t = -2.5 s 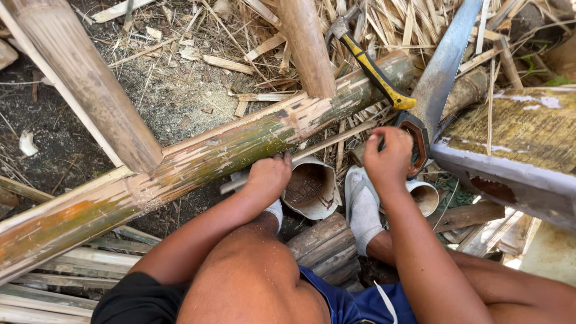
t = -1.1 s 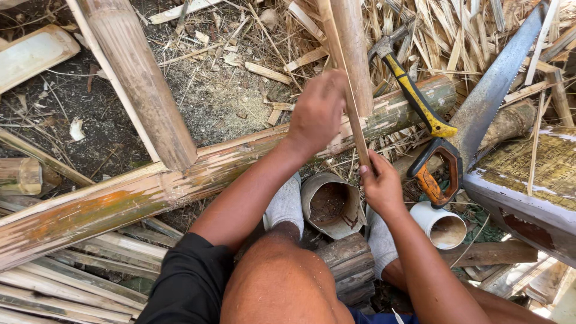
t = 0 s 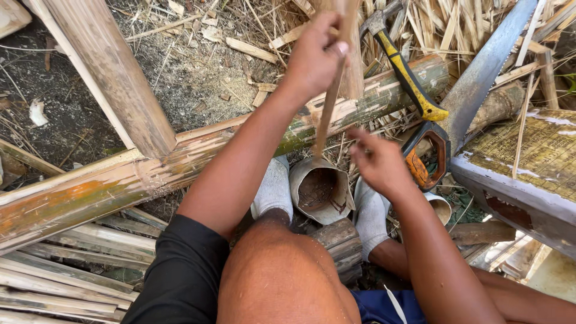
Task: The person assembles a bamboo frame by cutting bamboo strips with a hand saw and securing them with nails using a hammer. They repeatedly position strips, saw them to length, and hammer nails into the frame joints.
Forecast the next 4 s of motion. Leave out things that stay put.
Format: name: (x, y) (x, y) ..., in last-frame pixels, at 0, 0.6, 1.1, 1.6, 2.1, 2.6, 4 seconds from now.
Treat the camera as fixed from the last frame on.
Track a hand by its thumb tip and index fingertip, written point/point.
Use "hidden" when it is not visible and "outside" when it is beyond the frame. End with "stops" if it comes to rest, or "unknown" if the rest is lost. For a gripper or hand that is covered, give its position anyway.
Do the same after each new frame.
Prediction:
thin bamboo strip: (337, 67) (346, 36) (335, 39) (335, 45) (330, 49) (285, 57) (270, 124)
hand saw with orange and black handle: (472, 95) (472, 95) (472, 95) (472, 95) (472, 95) (472, 95) (356, 209)
left hand: (345, 44)/(350, 25) (346, 63)/(351, 64) (338, 63)/(344, 64) (334, 72)/(344, 70) (331, 91)/(339, 72) (339, 107)/(333, 89) (315, 127)/(300, 118)
right hand: (353, 149)/(350, 132) (360, 147)/(363, 144) (345, 146)/(353, 146) (344, 141)/(351, 140) (340, 140)/(348, 139) (388, 142)/(400, 125) (367, 289)/(375, 279)

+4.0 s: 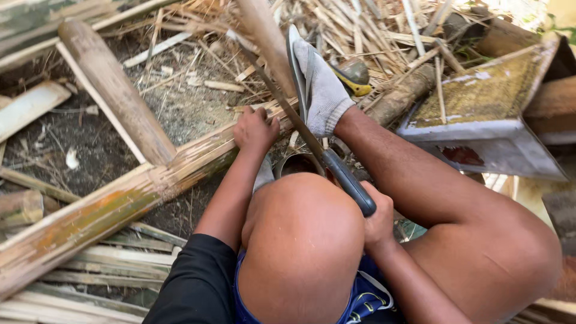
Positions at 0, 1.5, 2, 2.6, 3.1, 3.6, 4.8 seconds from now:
thin bamboo strip: (243, 129) (239, 125) (240, 126) (237, 128) (237, 131) (236, 134) (226, 150)
hand saw with orange and black handle: (306, 135) (315, 138) (305, 129) (288, 108) (299, 123) (315, 146) (337, 123)
left hand: (278, 122)/(265, 119) (275, 120)/(264, 121) (269, 116)/(262, 122) (270, 115)/(262, 120) (270, 119)/(263, 122) (270, 123)/(264, 127) (269, 113)/(262, 113)
right hand: (340, 201)/(347, 196) (380, 203)/(376, 208) (361, 193)/(356, 190) (334, 163)/(339, 173) (354, 182)/(356, 192) (376, 206)/(373, 212) (410, 208)/(399, 209)

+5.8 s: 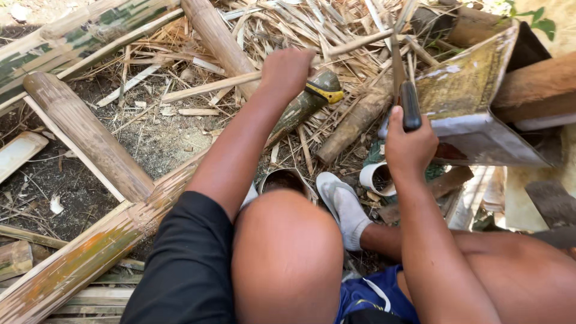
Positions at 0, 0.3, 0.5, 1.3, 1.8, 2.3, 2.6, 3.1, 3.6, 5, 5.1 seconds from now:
thin bamboo strip: (239, 81) (242, 94) (238, 84) (243, 105) (255, 122) (253, 131) (248, 137) (241, 139) (233, 148) stops
hand saw with orange and black handle: (399, 67) (380, 78) (370, 94) stops
claw hammer with yellow and black handle: (315, 88) (315, 88) (315, 88) (315, 88) (315, 88) (315, 88) (315, 88) (315, 88) (303, 85) (303, 110) (318, 125)
short bamboo offcut: (360, 42) (357, 71) stops
left hand: (312, 68)/(307, 68) (299, 121)/(306, 114) (296, 134)/(302, 124) (259, 117)/(260, 125) (247, 133)/(245, 126) (250, 147)/(242, 142) (249, 154)/(237, 142) (277, 137)/(279, 135) (263, 105)/(263, 101) stops
right hand: (395, 109)/(404, 121) (348, 125)/(366, 102) (305, 144)/(306, 152) (303, 132)/(294, 132) (331, 127)/(338, 116) (297, 212)/(298, 214) (294, 217)/(295, 212) (284, 139)/(283, 138) (307, 99)/(315, 88) (306, 139)/(300, 147) (314, 148)/(304, 152)

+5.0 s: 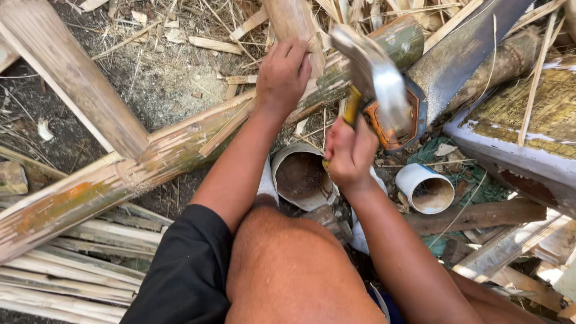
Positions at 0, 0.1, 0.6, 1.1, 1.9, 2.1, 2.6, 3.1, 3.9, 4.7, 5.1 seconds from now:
thin bamboo strip: (248, 111) (246, 109) (263, 107) (263, 107) (247, 112) (242, 114) (237, 112) (242, 117) (240, 119) (256, 109) (256, 109)
claw hammer with yellow and black handle: (356, 99) (371, 132) (385, 122) (351, 143) (250, 174) (245, 173) (239, 169) (236, 202) (245, 178) (360, 139) (370, 130)
left hand: (306, 54)/(305, 46) (305, 57)/(303, 49) (321, 144)/(327, 144) (311, 186)/(313, 182) (211, 144)/(210, 137) (213, 146)/(211, 140) (216, 151)/(209, 143) (219, 150)/(212, 143) (213, 155)/(208, 149) (322, 174)/(321, 172) (318, 165)/(321, 160)
right hand: (346, 131)/(335, 132) (352, 150)/(338, 143) (379, 127)/(363, 138) (349, 153)/(341, 164) (266, 175)/(280, 176) (263, 174)/(279, 178) (260, 172)/(277, 174) (256, 204)/(263, 192) (263, 177)/(277, 175) (363, 153)/(354, 165) (373, 142)/(363, 153)

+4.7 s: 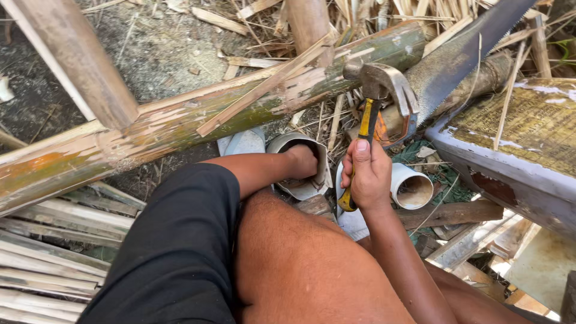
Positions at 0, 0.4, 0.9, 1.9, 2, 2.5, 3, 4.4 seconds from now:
thin bamboo strip: (266, 86) (266, 86) (274, 91) (263, 92) (261, 92) (267, 94) (271, 90) outside
claw hammer with yellow and black handle: (368, 121) (373, 118) (337, 121) (310, 122) (310, 121) (305, 121) (324, 131) (338, 22)
left hand: (305, 171)/(303, 170) (307, 157)/(310, 154) (266, 96)/(267, 84) (274, 90)/(273, 84) (276, 93)/(274, 86) (275, 98)/(275, 89) (278, 91)/(278, 85) outside
right hand: (361, 142)/(349, 155) (370, 133)/(357, 145) (332, 140)/(327, 155) (306, 136)/(314, 150) (305, 135)/(313, 148) (304, 141)/(311, 150) (315, 158)/(311, 158) (334, 38)/(332, 60)

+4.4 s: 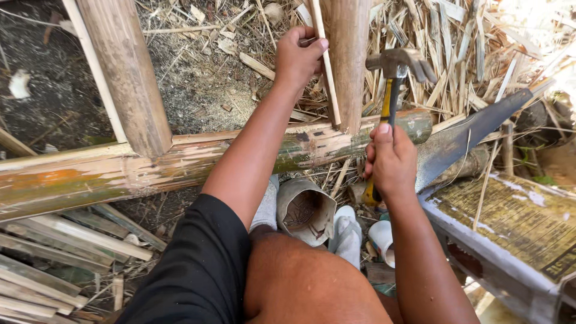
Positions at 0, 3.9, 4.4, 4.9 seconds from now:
thin bamboo strip: (324, 50) (343, 17) (344, 13) (347, 12)
left hand: (325, 42)/(321, 35) (339, 25)/(332, 30) (341, 29)/(335, 32) (345, 22)/(337, 20)

